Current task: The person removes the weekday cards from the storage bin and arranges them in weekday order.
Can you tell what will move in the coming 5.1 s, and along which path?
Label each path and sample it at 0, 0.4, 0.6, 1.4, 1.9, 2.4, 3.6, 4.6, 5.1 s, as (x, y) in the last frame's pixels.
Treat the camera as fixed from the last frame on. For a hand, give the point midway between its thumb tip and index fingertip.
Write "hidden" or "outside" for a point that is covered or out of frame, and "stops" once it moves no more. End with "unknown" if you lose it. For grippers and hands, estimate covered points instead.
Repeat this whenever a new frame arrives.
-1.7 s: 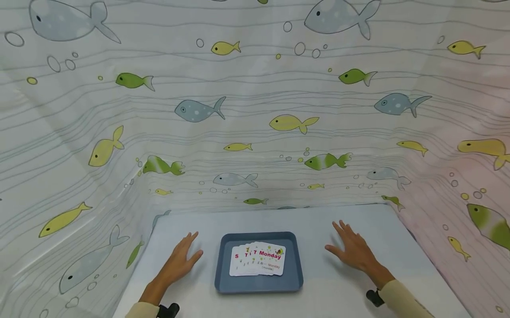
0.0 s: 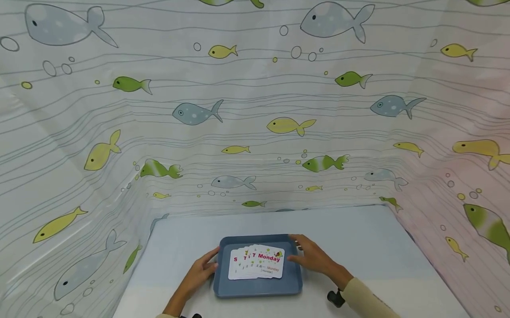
white Monday flashcard: (269, 262) (269, 262) (269, 262) (269, 262) (269, 261) (270, 260) (268, 259) (281, 245) (312, 239)
right hand: (284, 249) (281, 249) (278, 249) (267, 254) (264, 257) (264, 258) (264, 256) (282, 237) (313, 228)

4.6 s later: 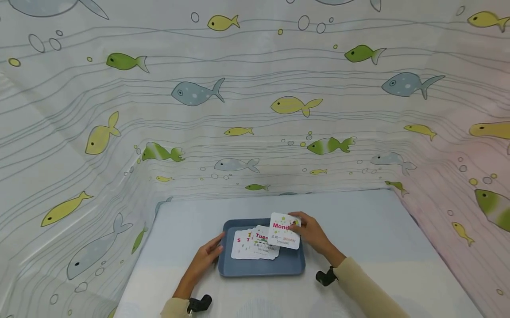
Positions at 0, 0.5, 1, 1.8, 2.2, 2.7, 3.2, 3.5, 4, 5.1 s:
white Monday flashcard: (284, 231) (316, 224) (329, 224) stops
right hand: (285, 222) (317, 214) (329, 214) (325, 221) (326, 221) (325, 221) (316, 218) (299, 221) (282, 228) (266, 237)

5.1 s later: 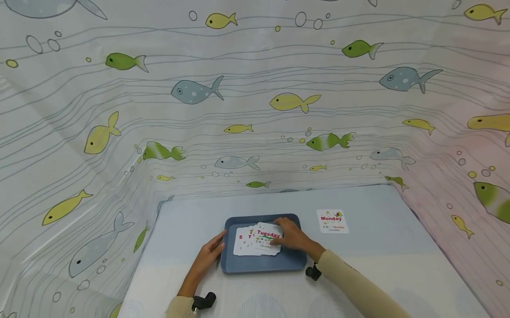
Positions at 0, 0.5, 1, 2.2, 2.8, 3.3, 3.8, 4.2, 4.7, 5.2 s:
white Tuesday flashcard: (268, 238) (268, 238) (267, 237) (266, 235) (269, 232) (293, 222) (329, 213) (347, 214) (358, 216) (360, 218)
right hand: (267, 234) (265, 237) (265, 238) (265, 231) (271, 222) (297, 211) (336, 204) (356, 205) (369, 209) (370, 211)

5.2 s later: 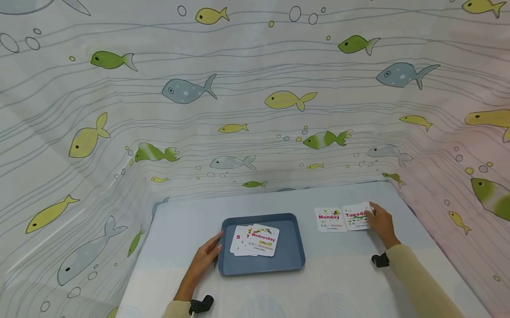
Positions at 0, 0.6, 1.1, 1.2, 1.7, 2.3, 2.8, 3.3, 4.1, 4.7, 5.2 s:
right hand: (368, 209) (357, 215) (355, 216) (355, 216) (356, 218) (357, 214) (364, 216) (336, 214) (303, 216) (288, 222) (280, 224)

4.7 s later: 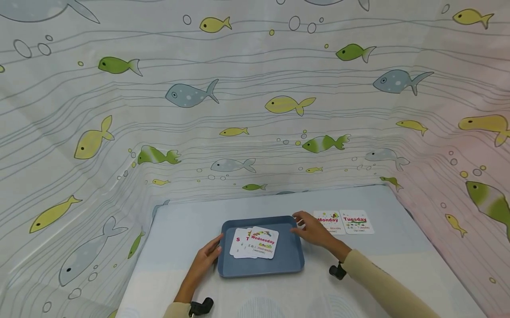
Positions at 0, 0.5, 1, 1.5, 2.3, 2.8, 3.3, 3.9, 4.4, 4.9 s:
white Wednesday flashcard: (262, 242) (262, 242) (262, 242) (262, 242) (261, 242) (261, 242) (260, 242) (261, 239) (260, 239) (283, 228)
right hand: (287, 224) (279, 226) (273, 230) (268, 231) (261, 240) (258, 245) (258, 243) (260, 235) (260, 231) (288, 221)

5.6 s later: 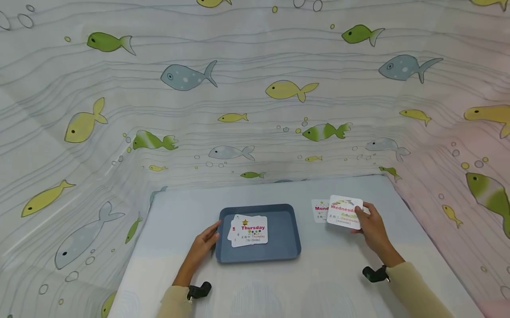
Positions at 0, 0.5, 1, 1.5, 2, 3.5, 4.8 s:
white Wednesday flashcard: (344, 212) (368, 210) (381, 207) (386, 203) (382, 208) stops
right hand: (354, 205) (376, 210) (390, 208) (397, 202) (394, 208) (383, 217) (365, 211)

